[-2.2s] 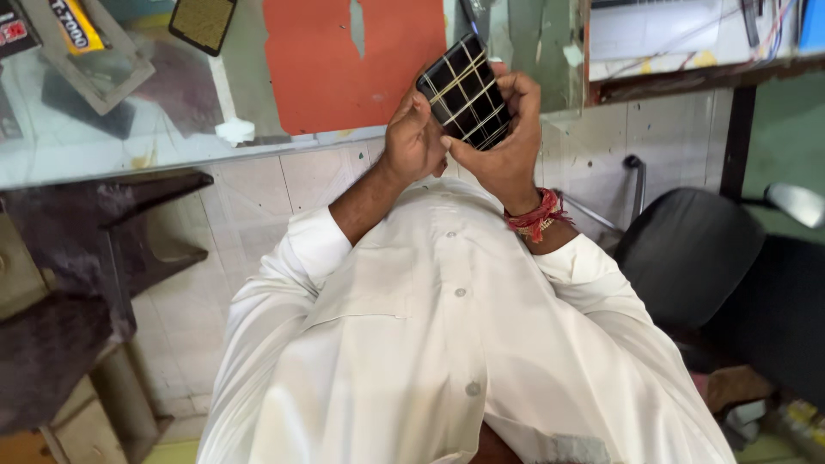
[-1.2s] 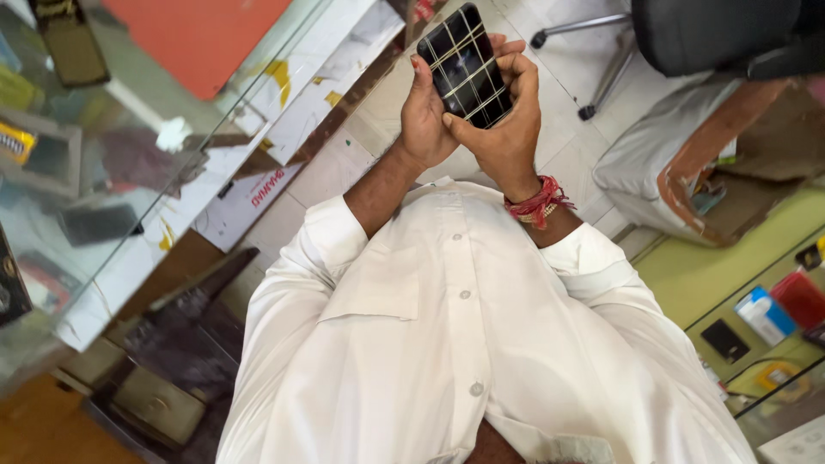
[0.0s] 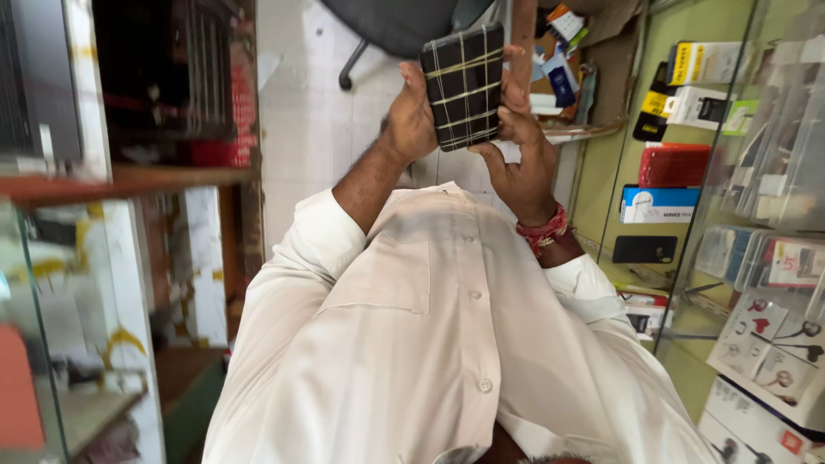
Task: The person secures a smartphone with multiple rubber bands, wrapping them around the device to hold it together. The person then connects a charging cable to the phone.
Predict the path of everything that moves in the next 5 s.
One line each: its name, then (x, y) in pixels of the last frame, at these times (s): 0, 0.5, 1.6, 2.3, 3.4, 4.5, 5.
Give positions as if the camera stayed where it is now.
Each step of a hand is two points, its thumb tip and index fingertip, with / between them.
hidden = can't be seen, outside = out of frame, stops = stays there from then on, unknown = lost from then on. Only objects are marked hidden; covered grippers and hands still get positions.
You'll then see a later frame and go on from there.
black smartphone wrapped in rubber bands: (463, 88) outside outside outside outside outside outside
left hand: (398, 72)/(496, 62) outside outside outside outside outside outside
right hand: (472, 145)/(505, 110) outside unknown

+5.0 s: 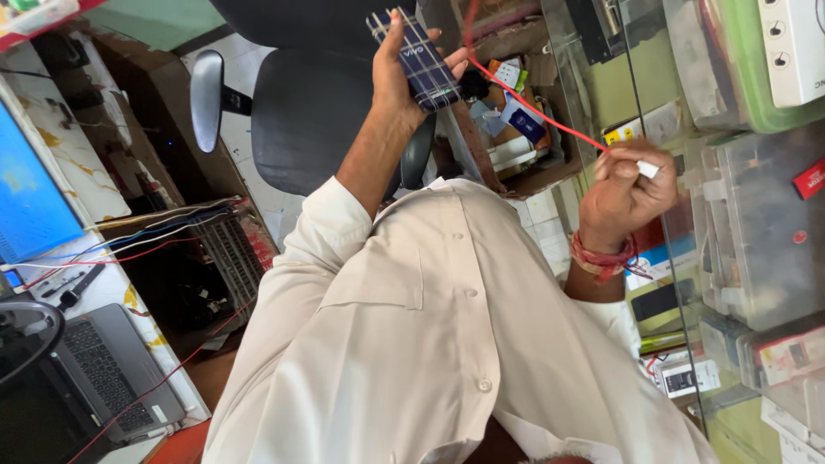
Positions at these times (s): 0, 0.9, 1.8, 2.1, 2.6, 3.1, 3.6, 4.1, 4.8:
black smartphone wrapped in rubber bands: (416, 59) (413, 36) (410, 46) (404, 45) (396, 41) (414, 41) (423, 46) (401, 36) (402, 34)
red charging cable: (531, 108) (520, 5) (513, 32) outside (496, 20) outside (497, 3) (500, 15) (503, 16)
left hand: (387, 17)/(438, 25) outside (344, 21)/outside (339, 28)/outside (332, 33)/outside (347, 21)/outside (365, 19)/outside (333, 18)/outside (344, 14)/outside
right hand: (616, 152)/(614, 150) (453, 82)/(462, 56) (454, 105)/(467, 89) (456, 104)/(468, 88) (455, 100)/(466, 87) (477, 86)/(485, 67) (476, 76)/(484, 63) (467, 93)/(469, 70) (469, 92)/(475, 76)

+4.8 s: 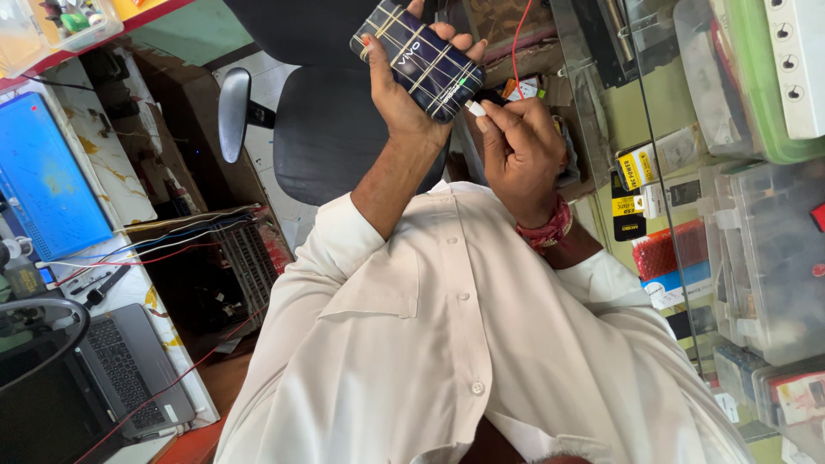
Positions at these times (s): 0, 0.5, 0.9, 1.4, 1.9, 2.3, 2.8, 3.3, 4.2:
black smartphone wrapped in rubber bands: (418, 61) (427, 56) (476, 64) (525, 52) outside outside outside outside hidden
red charging cable: (516, 45) (517, 38) (520, 28) (501, 163) (531, 20) (527, 14) (539, 13) stops
left hand: (363, 41)/outside (417, 44)/outside (410, 29)/(507, 19) (460, 7)/(562, 13) (359, 78)/(424, 71) (308, 157)/(353, 141) (316, 168)/(357, 155) (315, 173)/(351, 162) (365, 303)/(377, 310)
right hand: (480, 117)/(486, 102) (483, 126)/(490, 107) (515, 130)/(511, 109) (541, 121)/(526, 97) (625, 40)/(624, 14) outside outside outside (450, 184)/(446, 193)

